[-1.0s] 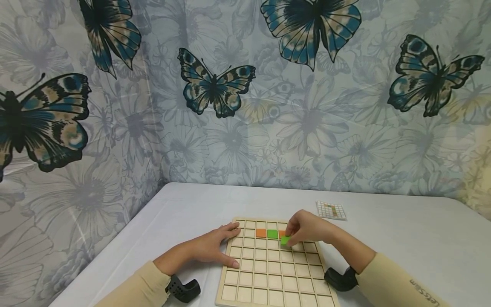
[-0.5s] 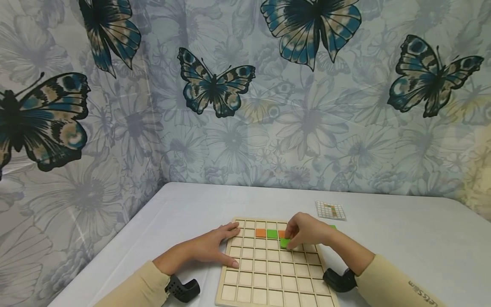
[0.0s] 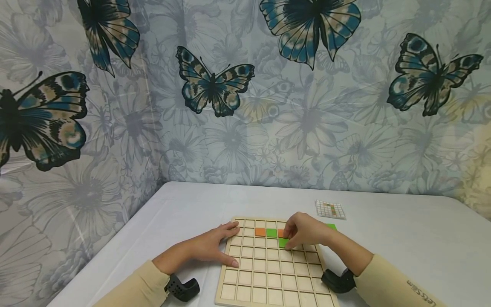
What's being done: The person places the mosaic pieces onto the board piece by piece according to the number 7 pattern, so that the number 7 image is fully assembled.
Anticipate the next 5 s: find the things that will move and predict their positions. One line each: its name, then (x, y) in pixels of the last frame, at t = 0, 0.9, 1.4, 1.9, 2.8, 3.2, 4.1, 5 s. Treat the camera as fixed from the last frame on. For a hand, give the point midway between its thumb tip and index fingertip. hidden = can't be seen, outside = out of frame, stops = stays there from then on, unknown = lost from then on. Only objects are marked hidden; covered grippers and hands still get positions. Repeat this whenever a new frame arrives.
orange square tile: hidden (344, 249) (344, 249) (344, 249) (343, 248) (343, 250) (343, 250) (328, 244)
right hand: (292, 246) (303, 238) (321, 240) (342, 245) (352, 250) (352, 252) (352, 253) (336, 250)

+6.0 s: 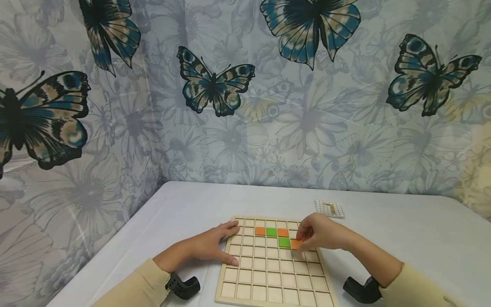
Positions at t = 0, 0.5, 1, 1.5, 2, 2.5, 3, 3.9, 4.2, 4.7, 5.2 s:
orange square tile: (296, 244) (289, 247) (285, 251) stops
right hand: (305, 248) (297, 250) (293, 254) (292, 256) (294, 249) (308, 231) (321, 224) (336, 226) stops

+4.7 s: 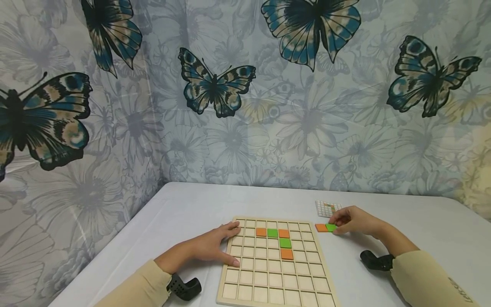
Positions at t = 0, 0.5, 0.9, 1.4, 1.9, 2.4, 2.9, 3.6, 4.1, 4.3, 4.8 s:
green square tile: (331, 228) (331, 227) (332, 227) (331, 226) (321, 225) (310, 229) (300, 236) (292, 247) (288, 260) (288, 263) (288, 266)
right hand: (339, 230) (339, 230) (339, 231) (338, 229) (329, 228) (318, 232) (308, 240) (299, 252) (295, 263) (294, 266) (294, 269)

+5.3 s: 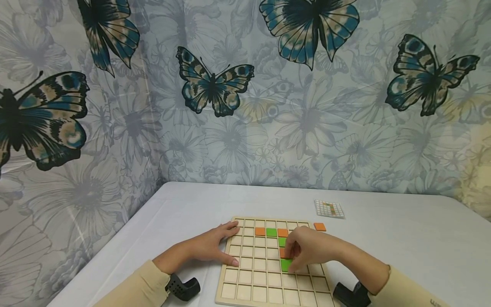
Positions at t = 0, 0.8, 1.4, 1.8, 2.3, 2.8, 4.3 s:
orange square tile: (320, 227) (320, 227) (320, 227) (320, 226) (319, 227) (320, 228) (295, 235)
right hand: (295, 267) (316, 229) (325, 224) (327, 226) (327, 230) (328, 231) (303, 237)

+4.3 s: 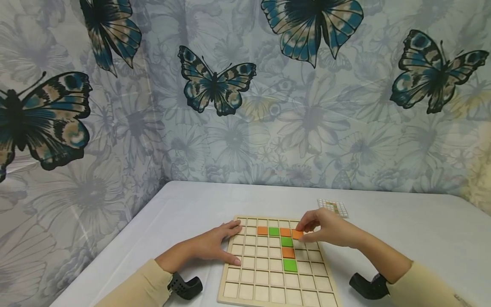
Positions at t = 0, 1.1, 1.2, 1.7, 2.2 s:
orange square tile: (298, 235) (291, 265) (290, 268) (291, 275) (291, 278)
right hand: (305, 237) (298, 268) (297, 271) (297, 280) (297, 282)

